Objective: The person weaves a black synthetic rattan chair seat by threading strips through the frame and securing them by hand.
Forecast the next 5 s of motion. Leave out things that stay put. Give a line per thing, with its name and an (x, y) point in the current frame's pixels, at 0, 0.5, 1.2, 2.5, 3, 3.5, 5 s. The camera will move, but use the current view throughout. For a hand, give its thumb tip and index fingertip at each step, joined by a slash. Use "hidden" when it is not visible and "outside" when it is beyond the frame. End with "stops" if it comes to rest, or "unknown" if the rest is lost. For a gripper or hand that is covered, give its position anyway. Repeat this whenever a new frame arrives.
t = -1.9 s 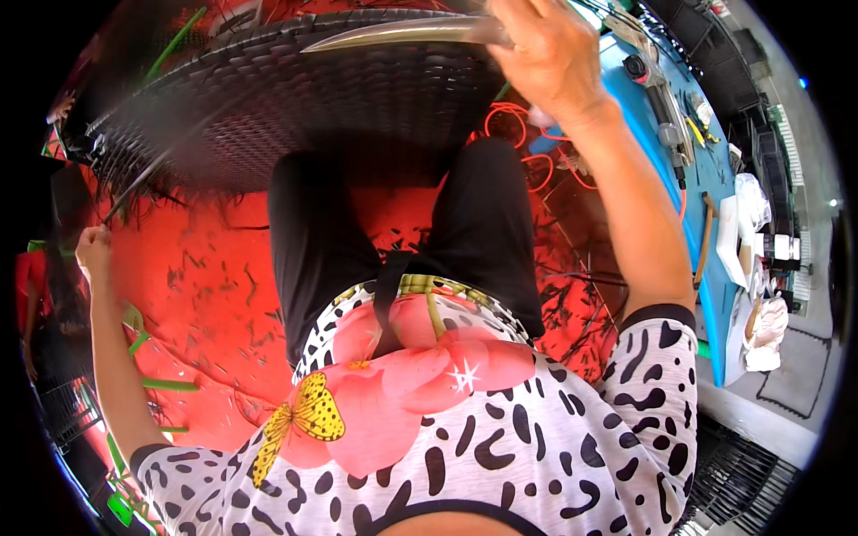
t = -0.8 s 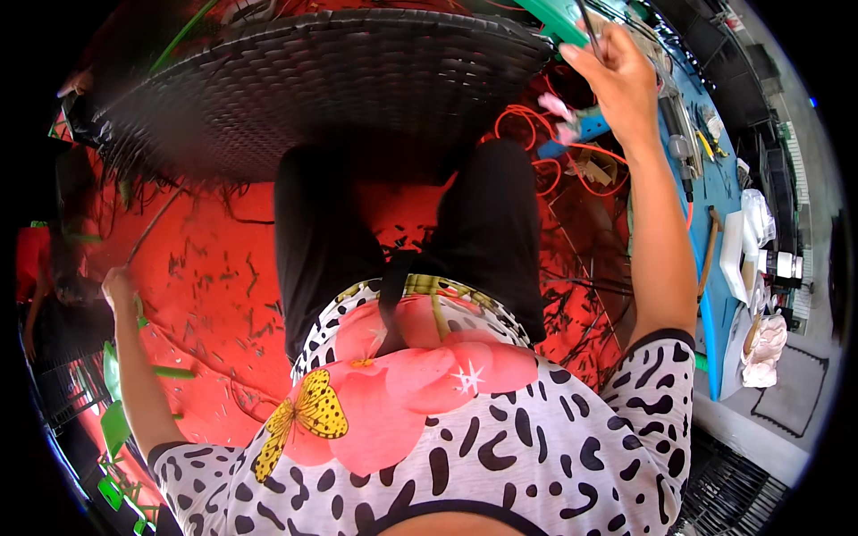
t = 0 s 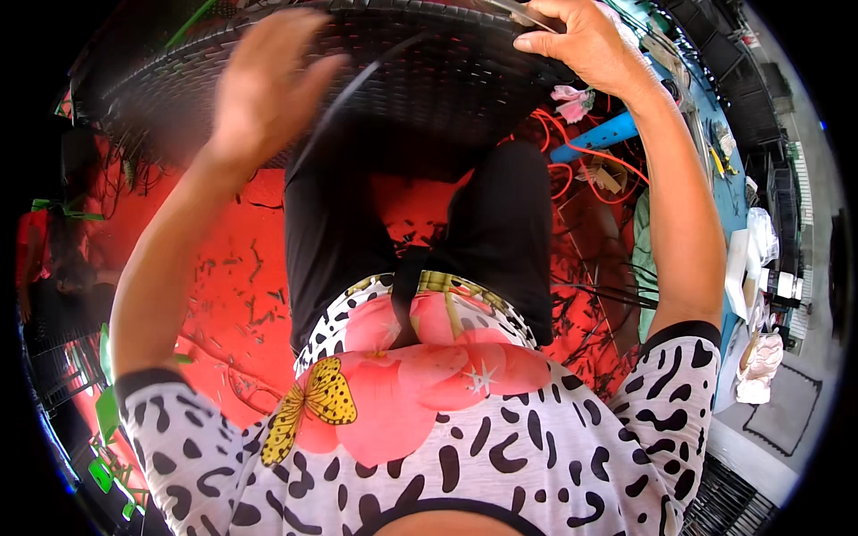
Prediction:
curved metal weaving tool: (523, 12) (535, 19) (575, 21) (518, 28) (532, 48) (501, 30) (515, 75)
black woven rattan seat panel: (349, 83) (348, 80) (301, 88) (308, 83) (304, 86) (326, 98) (326, 98)
black rattan strip: (355, 83) (435, 49) (421, 52) (438, 43) (428, 46) (446, 60) (399, 201)
left hand: (330, 51)/(324, 12) (422, 49)/(418, 48) (415, 45)/(407, 31) (402, 69)/(414, 9) (417, 59)/(424, 15) (420, 87)/(433, 56) (345, 214)/(348, 213)
right hand: (522, 45)/(532, 31) (521, 49)/(545, 41) (561, 51)/(574, 30) (552, 36)/(535, 8) (556, 73)/(557, 46) (532, 50)/(534, 30) (455, 204)/(453, 194)

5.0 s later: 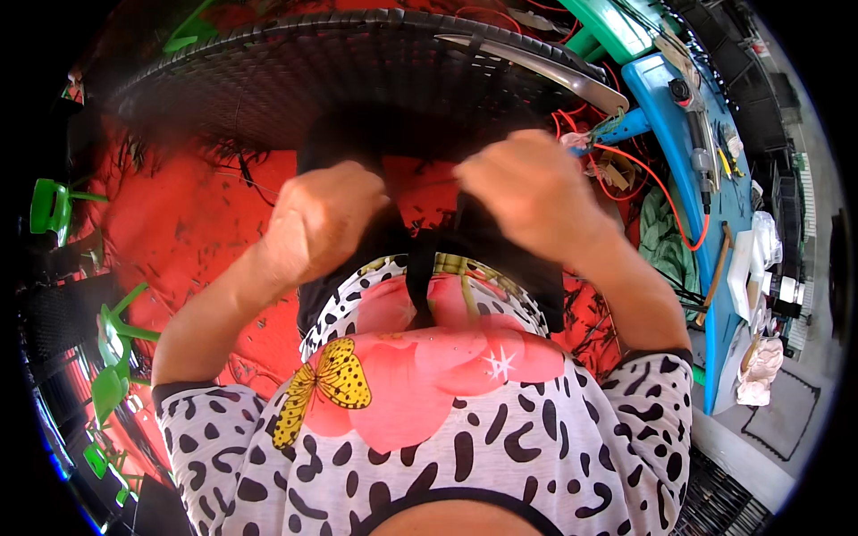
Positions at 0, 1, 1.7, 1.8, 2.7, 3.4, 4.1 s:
black woven rattan seat panel: (355, 78) (355, 78) (346, 76) (345, 76) (336, 79) (344, 70) (376, 77)
black rattan strip: (422, 181) (458, 126) (526, 66) (527, 75) (492, 44) (493, 178) (474, 178)
left hand: (367, 192)/(371, 190) (440, 124)/(442, 112) unknown
right hand: (478, 186)/(476, 177) (481, 140)/(484, 128) (537, 95)/(549, 106) (532, 95)/(543, 105) (518, 53)/(504, 31) (517, 51)/(523, 13) (494, 54)/(490, 42)

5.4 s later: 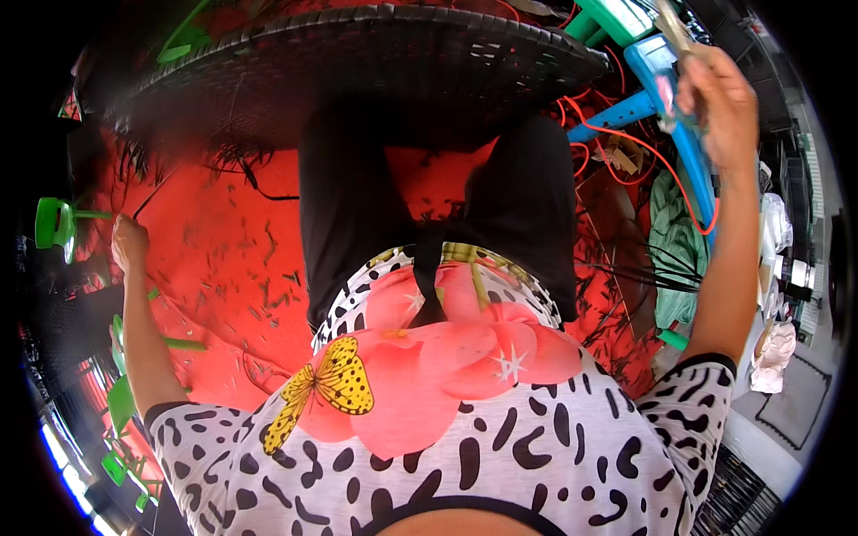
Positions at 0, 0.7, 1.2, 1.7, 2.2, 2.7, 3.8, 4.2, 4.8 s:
curved metal weaving tool: (678, 38) (537, 29) (642, 99) (625, 54) (578, 38) (575, 40) (593, 161) (549, 131) (570, 173)
black woven rattan seat panel: (362, 74) (362, 74) (362, 74) (385, 58) (397, 57) (387, 63) (408, 34) stops
black rattan strip: (154, 190) (247, 201) (341, 85) hidden hidden hidden (334, 35) stops
black rattan strip: hidden hidden hidden hidden (529, 29) (517, 57) (601, 73) (463, 176) (591, 65)
left hand: (129, 216)/(126, 218) (197, 241)/(197, 244) (229, 145)/(229, 136) (536, 36)/(576, 8) (482, 2)/outside (352, 201)/(356, 191) (368, 165)/(370, 160) (416, 172)/(413, 169) (367, 150)/(362, 145)
right hand: (693, 56)/(678, 47) (578, 50)/(578, 38) (639, 122)/(621, 118) (596, 58)/(597, 41) (524, 42)/(540, 15) (522, 32)/(534, 15) (602, 177)/(611, 162) (578, 185)/(597, 150) (583, 190)/(590, 173)

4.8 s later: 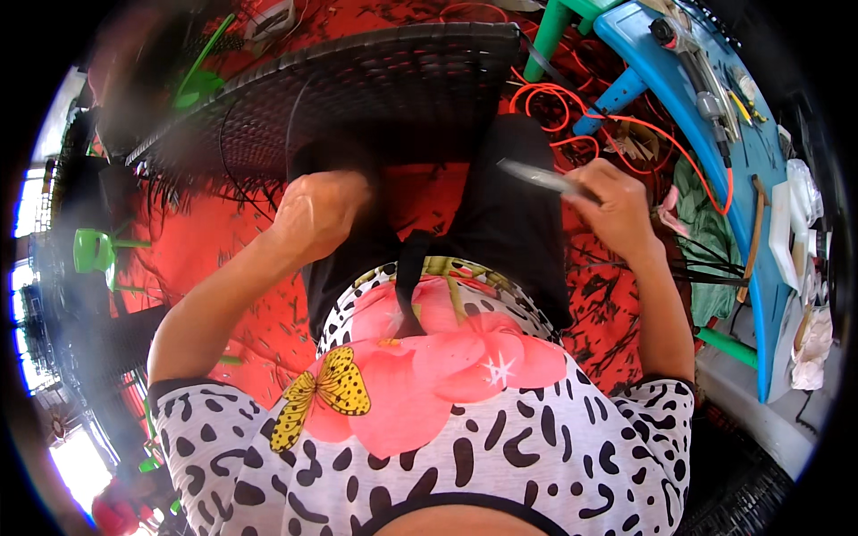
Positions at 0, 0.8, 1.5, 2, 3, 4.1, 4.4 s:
curved metal weaving tool: (550, 180) (493, 174) (440, 78) (393, 38) (518, 39) (543, 66) (530, 43)
black woven rattan seat panel: (342, 100) (342, 100) (359, 100) (360, 100) (376, 103) (369, 112) (366, 95)
black rattan strip: (543, 67) (544, 70) (408, 210) (448, 85) (483, 42) (503, 49) (492, 45)
left hand: (359, 195)/(354, 191) (383, 195)/(385, 188) (422, 37)/(439, 3) (465, 39)/(474, 22) (464, 40)/(476, 16) (476, 49)/(492, 20) (464, 62)/(472, 30)
right hand: (567, 193)/(570, 175) (518, 200)/(517, 183) (488, 115)/(490, 86) (426, 91)/(436, 70) (470, 54)/(488, 27) (541, 25)/(513, 10) (533, 53)/(518, 62)

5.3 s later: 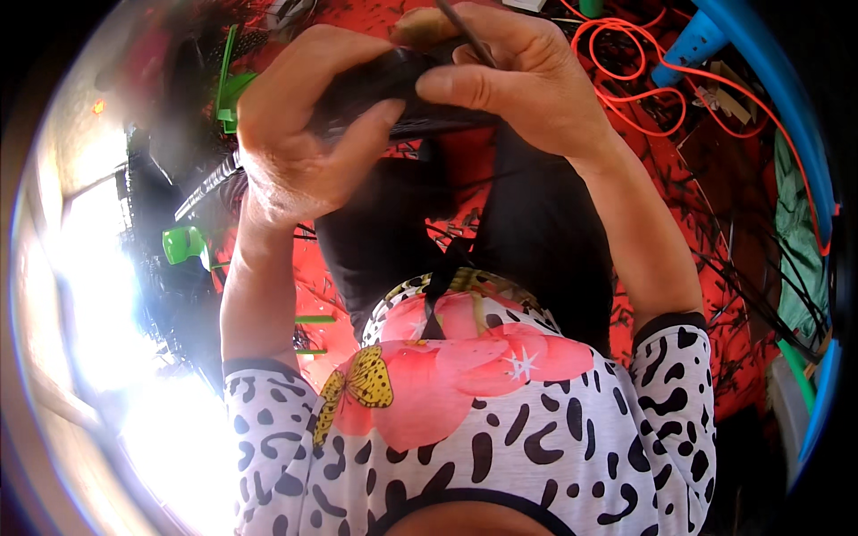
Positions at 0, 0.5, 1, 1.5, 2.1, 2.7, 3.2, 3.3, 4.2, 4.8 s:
curved metal weaving tool: (463, 32) (482, 38) outside (315, 317) (415, 299) (536, 247) (467, 271) (459, 246) (356, 192) (347, 196)
black woven rattan seat panel: (349, 114) (270, 175) (285, 169) (316, 169) (316, 169) (316, 169) (316, 169) (316, 169) (288, 202) (283, 213)
black rattan strip: (456, 181) (419, 89) (436, 38) (374, 350) (402, 243) (437, 168) (433, 180) (425, 176) (415, 215) (406, 212)
left hand: (377, 98)/(379, 47) (355, 142)/(322, 111) (365, 163)/(351, 146) (328, 284)/(333, 278) (348, 240)/(345, 233) (345, 246)/(348, 240) (359, 258)/(356, 255) (359, 254)/(355, 251) (337, 197)/(325, 190) (337, 201)/(326, 193)
right hand: (396, 58)/(395, 42) (460, 76)/(446, 39) (498, 38)/(500, 11) (357, 280)/(311, 279) (442, 267)/(418, 247) (554, 260)/(550, 249) (483, 269)/(478, 252) (475, 256)/(476, 224) (413, 182)/(403, 154) (392, 175)/(401, 174)

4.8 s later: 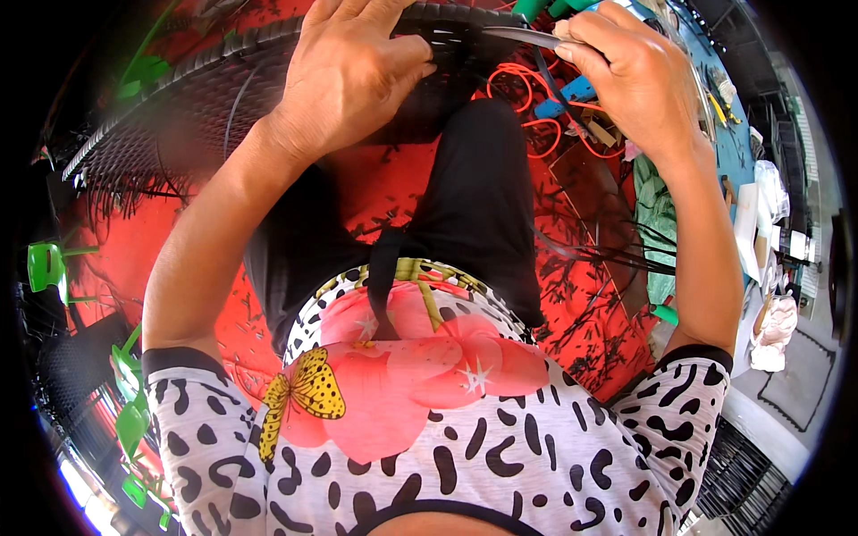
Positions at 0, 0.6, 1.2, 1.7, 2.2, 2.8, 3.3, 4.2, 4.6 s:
curved metal weaving tool: (543, 40) (496, 32) (556, 52) stops
black woven rattan seat panel: (275, 96) (269, 97) (281, 93) (281, 93) (257, 99) (252, 99) (260, 100) (255, 107) (254, 106)
black rattan strip: (550, 83) (474, 64) (443, 138) (470, 104) (543, 56) (543, 44) (515, 47) (524, 38) (500, 29)
left hand: (411, 74)/(415, 56) (418, 61)/(426, 40) (374, 152)/(379, 137) (436, 115)/(438, 88) (411, 31)/outside (424, 32)/outside (455, 21)/outside (474, 26)/(432, 0) (452, 36)/(450, 4)
right hand: (571, 48)/(589, 49) (523, 39)/(548, 37) (505, 143)/(497, 127) (490, 116)/(491, 99) (556, 66)/(563, 65) (556, 52)/(556, 36) (529, 61)/(528, 42) (534, 41)/(549, 39) (508, 32)/(524, 31)

